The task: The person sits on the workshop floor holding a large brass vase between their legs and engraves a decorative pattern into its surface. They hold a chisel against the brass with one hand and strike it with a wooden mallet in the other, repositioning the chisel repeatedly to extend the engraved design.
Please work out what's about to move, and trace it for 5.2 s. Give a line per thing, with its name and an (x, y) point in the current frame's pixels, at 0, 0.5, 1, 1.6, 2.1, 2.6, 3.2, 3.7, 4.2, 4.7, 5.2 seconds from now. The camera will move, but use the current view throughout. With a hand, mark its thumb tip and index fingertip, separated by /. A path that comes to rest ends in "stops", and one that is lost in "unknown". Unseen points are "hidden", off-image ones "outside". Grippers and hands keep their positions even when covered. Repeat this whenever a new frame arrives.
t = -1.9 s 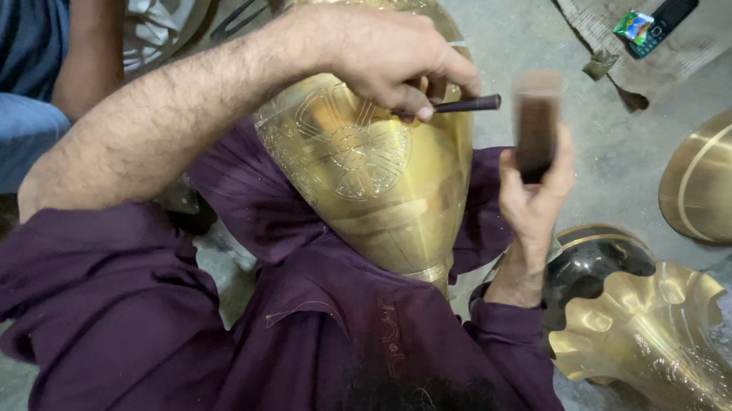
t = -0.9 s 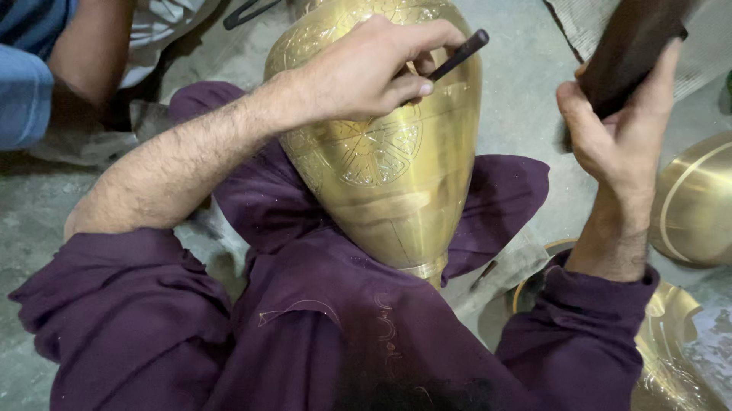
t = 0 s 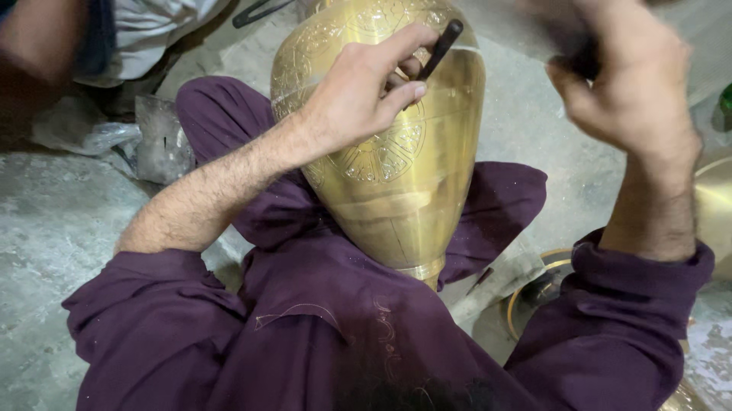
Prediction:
dark metal chisel: (435, 59) (437, 67) (447, 78) (454, 117) (451, 132) (446, 137) (440, 144) (438, 128) (407, 26) (461, 97) (453, 127)
wooden mallet stick: (566, 32) (583, 38) (588, 62) (591, 139) (517, 167) (560, 189) (525, 194) (578, 174) (532, 169) (487, 159) (534, 189)
left hand: (425, 88)/(438, 39) (428, 94)/(440, 48) (430, 100)/(460, 55) (432, 129)/(476, 107) (427, 139)/(473, 132) (421, 143)/(474, 143) (415, 149)/(462, 148) (416, 137)/(458, 127) (401, 64)/(416, 10) (436, 112)/(478, 100) (424, 132)/(464, 137)
right hand: (568, 62)/(590, 15) (546, 68)/(573, 5) (535, 100)/(582, 50) (512, 151)/(560, 134) (498, 176)/(550, 161) (497, 183)/(551, 170) (490, 186)/(541, 173) (502, 178)/(554, 156) (484, 185)/(510, 173) (476, 190)/(502, 167) (489, 183)/(542, 173)

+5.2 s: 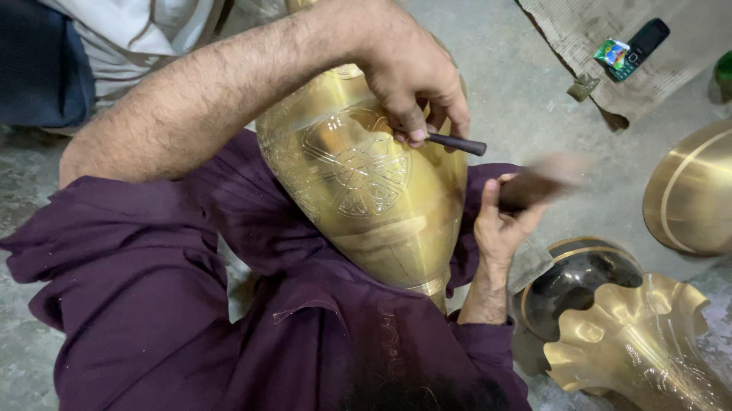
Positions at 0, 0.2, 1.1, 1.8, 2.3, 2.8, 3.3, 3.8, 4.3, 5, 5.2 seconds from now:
dark metal chisel: (443, 140) (443, 136) (435, 77) (384, 59) (358, 87) (374, 74) (381, 68) (423, 74) (442, 112) (442, 137) (439, 143)
wooden mallet stick: (533, 186) (532, 177) (555, 87) (608, 8) (458, 35) (526, 35) (521, 25) (601, 51) (513, 131) (516, 179) (524, 195)
left hand: (415, 150)/(456, 148) (414, 145)/(455, 143) (415, 101)/(449, 60) (388, 81)/(384, 42) (374, 97)/(358, 80) (385, 94)/(366, 52) (387, 89)/(377, 46) (409, 99)/(435, 54) (417, 128)/(461, 109) (414, 147)/(467, 138) (411, 149)/(461, 148)
right hand: (487, 183)/(539, 169) (488, 179)/(532, 164) (532, 132)/(568, 97) (586, 14)/(603, 7) (585, 37)/(579, 24) (553, 49)/(560, 30) (558, 42)/(569, 38) (551, 90)/(590, 28) (497, 167)/(533, 147) (479, 188)/(520, 176) (482, 192)/(530, 183)

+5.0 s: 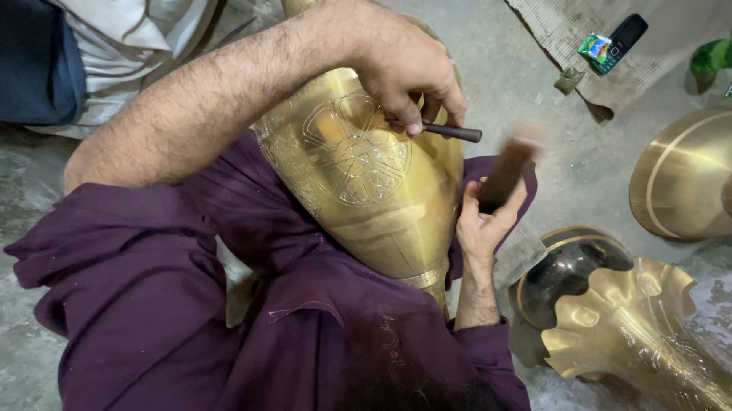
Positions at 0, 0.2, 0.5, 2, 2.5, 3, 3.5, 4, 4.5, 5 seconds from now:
dark metal chisel: (437, 129) (434, 135) (433, 133) (410, 75) (398, 67) (391, 75) (405, 66) (413, 73) (419, 77) (433, 109)
wooden mallet stick: (508, 171) (516, 187) (543, 178) (517, 61) (483, 90) (497, 19) (552, 32) (549, 56) (572, 54) (501, 117)
left hand: (410, 139)/(461, 129) (407, 141)/(455, 140) (407, 141)/(457, 136) (396, 101)/(420, 58) (403, 89)/(397, 42) (395, 93)/(391, 53) (398, 93)/(408, 50) (408, 99)/(420, 55) (408, 104)/(427, 60) (415, 121)/(452, 95)
right hand: (472, 182)/(512, 168) (475, 185)/(522, 174) (479, 183)/(521, 170) (535, 107)/(561, 51) (514, 133)/(520, 82) (558, 45)/(564, 9) (539, 68)/outside (538, 91)/(569, 45) (538, 93)/(568, 33) (491, 152)/(524, 132)

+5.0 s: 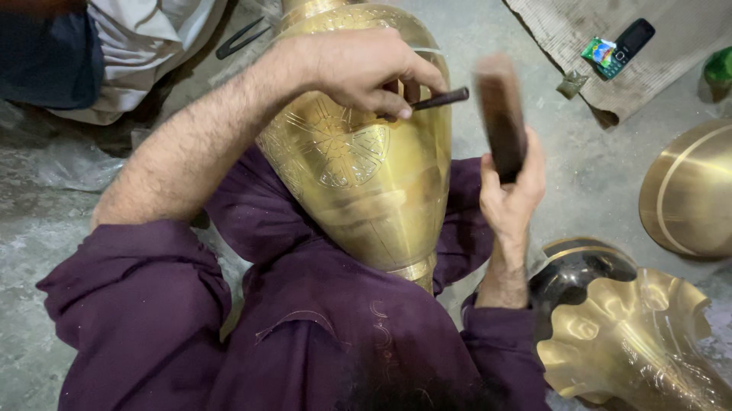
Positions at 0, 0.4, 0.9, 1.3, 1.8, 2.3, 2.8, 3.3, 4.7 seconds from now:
dark metal chisel: (427, 104) (425, 123) (432, 103) (428, 97) (403, 65) (364, 75) (367, 66) (396, 70) (423, 118)
wooden mallet stick: (502, 120) (488, 150) (527, 139) (513, 120) (557, 44) (517, 11) (535, 29) (547, 52) (559, 145)
left hand: (408, 116)/(446, 90) (405, 131)/(444, 121) (414, 115)/(436, 102) (406, 111)/(441, 86) (395, 90)/(406, 52) (373, 93)/(359, 65) (375, 89)/(368, 52) (390, 94)/(401, 40) (403, 133)/(443, 112)
right hand: (492, 155)/(525, 135) (472, 180)/(508, 158) (484, 174)/(512, 154) (502, 161)/(544, 131) (553, 86)/(571, 24) (552, 30)/(552, 14) (543, 81)/(564, 15) (503, 93)/(541, 45) (484, 175)/(521, 153)

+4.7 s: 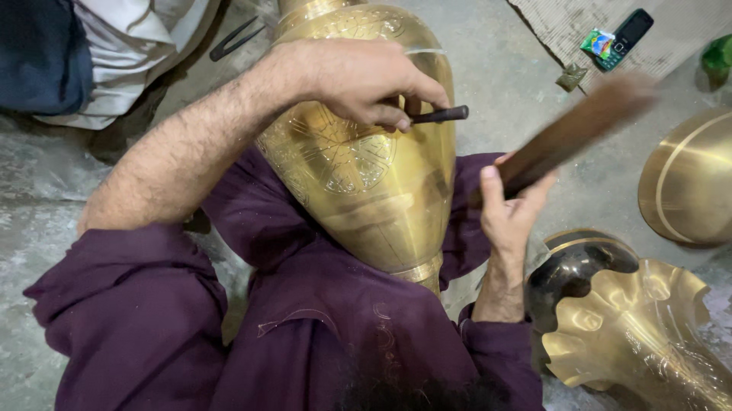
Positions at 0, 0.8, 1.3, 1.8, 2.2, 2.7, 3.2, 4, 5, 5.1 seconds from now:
dark metal chisel: (426, 118) (388, 29) (346, 70) (381, 85) (366, 105) (385, 83) (403, 62) (415, 68) hidden hidden
wooden mallet stick: (560, 139) (545, 150) (494, 174) (501, 119) (502, 33) (510, 10) (491, 69) (540, 35) (435, 82) (433, 109)
left hand: (405, 133)/(445, 112) (383, 63)/(399, 7) (353, 95)/(355, 49) (395, 98)/(376, 69) (386, 118)/(369, 96) (391, 102)/(382, 70) (405, 83)/(409, 34) (412, 90)/(422, 40) (378, 121)/(366, 111) (379, 132)/(370, 112)
right hand: (485, 172)/(522, 149) (494, 181)/(520, 164) (471, 180)/(487, 169) (490, 163)/(514, 124) (558, 94)/(563, 15) (595, 65)/outside (520, 114)/(529, 52) (554, 88)/(587, 13) (538, 73)/(508, 27) (527, 85)/(501, 41)

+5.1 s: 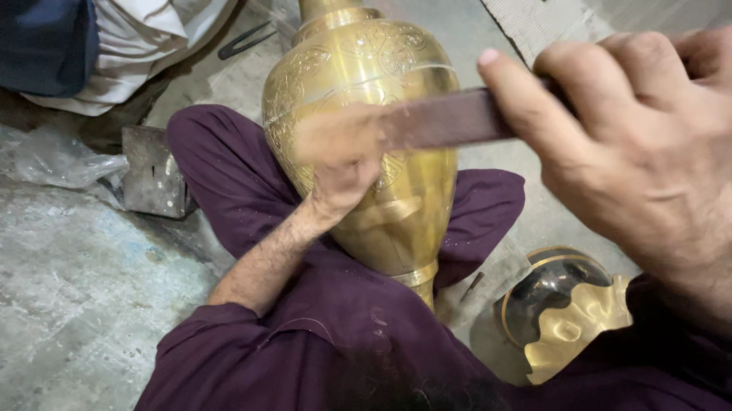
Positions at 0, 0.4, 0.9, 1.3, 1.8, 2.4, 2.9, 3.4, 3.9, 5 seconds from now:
dark metal chisel: hidden hidden (365, 61) (410, 70) (430, 82) (410, 79) (415, 68) (416, 79) (390, 79) (434, 74)
wooden mallet stick: (446, 120) (460, 146) (527, 82) (473, 125) (561, 82) (505, 54) (588, 48) (571, 66) (583, 60) (495, 134)
left hand: (382, 140)/(376, 121) (381, 143)/(387, 132) (373, 88)/(363, 36) (409, 96)/(422, 47) (417, 103)/(444, 60) (406, 100)/(415, 54) (410, 91)/(423, 41) (411, 102)/(423, 58) (391, 101)/(385, 65) (421, 97)/(440, 60)
right hand: (533, 105)/(514, 63) (518, 128)/(492, 92) (527, 145)/(555, 97) (487, 168)/(503, 125) (534, 122)/(577, 65) (556, 103)/(575, 42) (592, 86)/(619, 38) (559, 101)/(581, 39) (554, 69)/(557, 40) (477, 178)/(504, 145)

